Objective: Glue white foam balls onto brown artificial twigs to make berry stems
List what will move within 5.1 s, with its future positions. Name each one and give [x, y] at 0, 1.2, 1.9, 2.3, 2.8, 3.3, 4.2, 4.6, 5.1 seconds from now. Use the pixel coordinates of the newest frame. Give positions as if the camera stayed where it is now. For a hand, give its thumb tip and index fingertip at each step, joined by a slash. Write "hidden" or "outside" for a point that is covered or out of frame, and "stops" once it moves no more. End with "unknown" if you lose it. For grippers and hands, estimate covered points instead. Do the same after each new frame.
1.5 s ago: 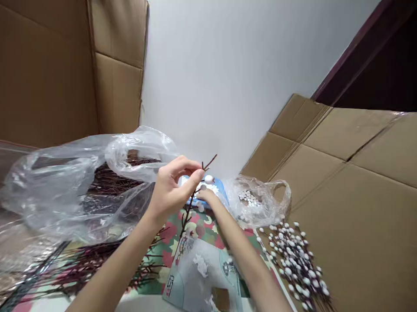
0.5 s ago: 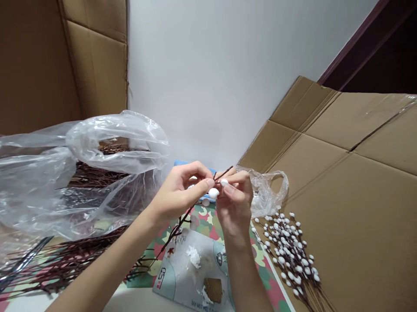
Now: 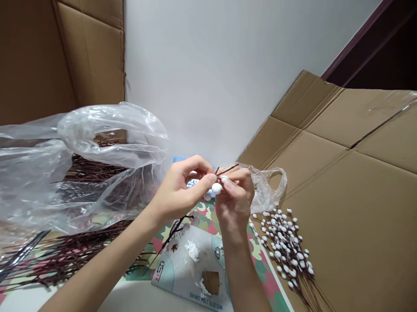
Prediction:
brown branched twig: [186, 215] [214, 218] [211, 233] [208, 216] [183, 227] [182, 229] [185, 235] [187, 239] [189, 239]
small brown cardboard scrap: [210, 282] [210, 282] [210, 282] [210, 282] [211, 282] [211, 269] [198, 264] [204, 254] [206, 246]
white foam ball: [225, 179] [249, 190] [247, 211] [234, 199] [197, 194] [195, 195] [198, 201] [201, 204] [204, 206]
left hand: [218, 176]/[214, 183] [156, 204]/[172, 240] [157, 236]/[161, 249] [184, 272]/[186, 263] [166, 274]/[158, 300] [164, 273]/[153, 301] [165, 275]/[152, 302] [165, 279]/[150, 304] [165, 280]/[152, 306]
right hand: [224, 179]/[225, 186] [249, 192]/[254, 197] [246, 212]/[248, 215] [233, 198]/[235, 206] [217, 274]/[218, 272] [218, 273]/[221, 275] [210, 265]/[209, 267] [213, 259]/[212, 262] [215, 251]/[216, 254]

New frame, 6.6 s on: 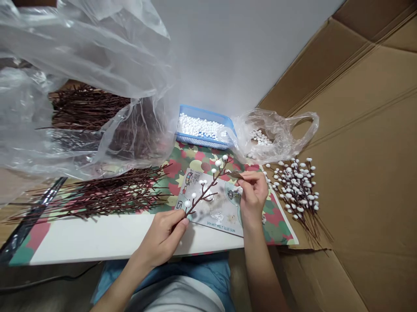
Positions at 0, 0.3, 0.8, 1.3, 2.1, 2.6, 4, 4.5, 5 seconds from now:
brown branched twig: [208, 188] [209, 188] [209, 188] [209, 188] [210, 191] [210, 192] [203, 174] [171, 144] [211, 118]
small brown cardboard scrap: [235, 175] [244, 175] [244, 171] [238, 174] [238, 178] [243, 177] [229, 211] stops
white foam ball: [225, 158] [225, 159] [227, 158] [226, 158] [229, 162] [230, 162] [218, 139] [174, 81] [233, 19]
left hand: [186, 217]/[176, 234] [186, 217]/[175, 232] [186, 217]/[174, 232] [185, 218]/[174, 233] [186, 219]/[174, 234] [186, 218]/[175, 234] [188, 209]/[187, 226] [165, 191]/[178, 203] [201, 177]/[207, 196]
right hand: [241, 179]/[244, 180] [251, 180]/[255, 181] [251, 176]/[256, 177] [244, 178]/[246, 179] [249, 181]/[247, 184] [254, 181]/[252, 182] [239, 201]/[238, 202] [205, 134]/[208, 131] [214, 116]/[213, 120]

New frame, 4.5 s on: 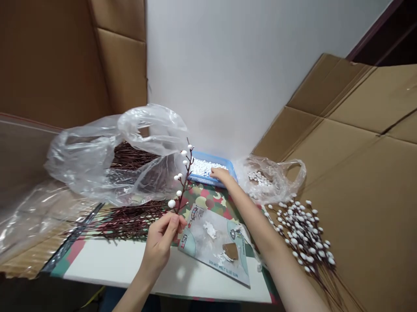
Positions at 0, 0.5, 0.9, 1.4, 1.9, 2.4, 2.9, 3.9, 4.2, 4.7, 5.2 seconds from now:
brown branched twig: [185, 182] [209, 169] [234, 122] [218, 132] [215, 130] [234, 146] [234, 148] [237, 147] [239, 147] [237, 148] [236, 151]
white foam ball: [190, 147] [217, 131] [236, 40] [203, 92] [206, 87] [244, 102] [255, 99] [255, 99] [260, 101] [263, 101] [262, 107]
white foam ball: hidden hidden [245, 180] [226, 164] [214, 170] [246, 158] [240, 161] [243, 160] [242, 160] [240, 159] [237, 163]
left hand: [179, 214]/[186, 228] [202, 203]/[206, 220] [237, 149]/[244, 166] [217, 138]/[225, 146] [220, 144]/[213, 150] [235, 160]/[228, 165] [229, 161]/[226, 167] [232, 164]/[231, 170] [232, 164]/[231, 170] [228, 165]/[228, 169] [228, 164]/[227, 170]
right hand: [210, 174]/[213, 171] [216, 162]/[216, 164] [247, 181]/[244, 180] [229, 163]/[227, 169] [216, 170]/[214, 173] [247, 159]/[246, 161] [240, 161]/[240, 163] [242, 162]/[242, 166] [243, 161]/[243, 164] [241, 160]/[242, 163] [238, 163]/[239, 168]

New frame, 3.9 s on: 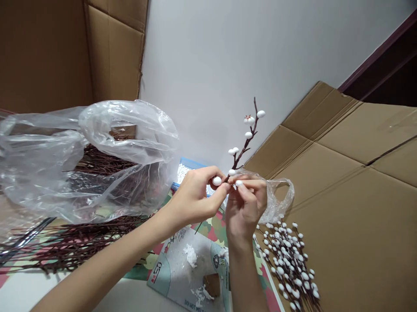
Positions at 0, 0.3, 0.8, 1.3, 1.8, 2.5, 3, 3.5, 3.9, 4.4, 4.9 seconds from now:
brown branched twig: [234, 166] [236, 166] [233, 167] [231, 170] [232, 172] [226, 166] [201, 154] [200, 154] [213, 166] [219, 176] [219, 178]
white foam ball: [261, 114] [266, 118] [270, 118] [268, 125] [271, 125] [259, 117] [191, 110] [199, 100] [226, 117] [237, 126] [246, 132]
white foam ball: [239, 183] [237, 183] [236, 182] [231, 185] [231, 187] hidden hidden hidden hidden hidden hidden
left hand: [226, 186]/[224, 193] [225, 186]/[224, 193] [221, 186]/[220, 191] [220, 185]/[219, 192] [221, 188]/[219, 194] [226, 178]/[221, 176] [213, 163]/[206, 168] [212, 162]/[207, 163] [221, 178]/[213, 181] [226, 186]/[219, 188] [225, 186]/[221, 191]
right hand: [237, 184]/[237, 190] [238, 183]/[238, 187] [236, 182]/[238, 187] [232, 185]/[233, 192] [232, 187]/[232, 195] [227, 182]/[224, 186] [220, 174]/[214, 174] [192, 183]/[194, 181] [214, 172]/[211, 177] [233, 178]/[235, 179] [230, 183]/[235, 184]

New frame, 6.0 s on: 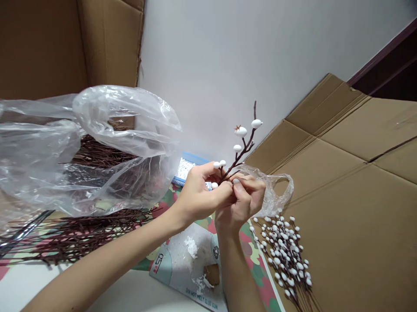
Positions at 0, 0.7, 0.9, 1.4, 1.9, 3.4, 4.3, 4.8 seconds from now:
brown branched twig: [225, 175] [219, 166] [214, 166] [213, 168] [212, 165] [223, 194] [225, 193] [226, 196]
white foam ball: [256, 124] [236, 124] [212, 124] [202, 123] [200, 124] [230, 138] stops
white foam ball: hidden hidden hidden hidden hidden [218, 223] [224, 227] [225, 229]
white foam ball: [236, 181] [226, 177] [225, 177] [223, 172] [223, 172] [234, 201] [238, 206] [239, 206]
left hand: [230, 183]/[226, 190] [226, 173]/[214, 174] [223, 177]/[214, 176] [222, 172]/[217, 171] [221, 170]/[217, 172] [235, 196]/[226, 196] [235, 199]/[227, 198] [238, 199]/[226, 202]
right hand: [235, 182]/[239, 187] [225, 177]/[224, 178] [224, 181]/[224, 179] [242, 179]/[243, 179] unknown

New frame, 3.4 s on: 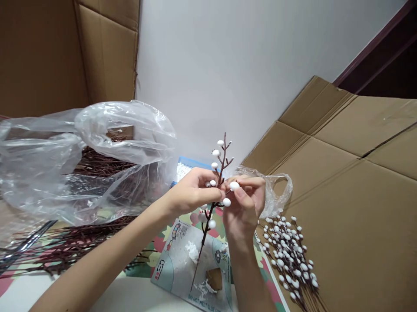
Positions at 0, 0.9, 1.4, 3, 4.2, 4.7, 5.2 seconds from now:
brown branched twig: [216, 196] [218, 195] [219, 197] [223, 185] [196, 179] [214, 188] [213, 188]
white foam ball: [220, 143] [223, 144] [221, 143] [215, 138] [211, 117] [241, 148] [242, 150]
white foam ball: [212, 224] [217, 227] [218, 229] [228, 217] hidden hidden hidden
white foam ball: [227, 202] [230, 206] [231, 206] [236, 196] [210, 185] hidden hidden
white foam ball: [234, 185] [235, 190] [234, 191] [236, 180] [217, 170] [225, 190] [224, 193]
left hand: [227, 196]/[219, 198] [228, 200]/[220, 199] [230, 200]/[219, 203] [233, 182]/[227, 185] [215, 166]/[202, 173] [223, 187]/[215, 190] [217, 187]/[215, 192]
right hand: [235, 186]/[240, 187] [235, 191]/[240, 194] [235, 191]/[240, 193] [240, 179]/[244, 177] unknown

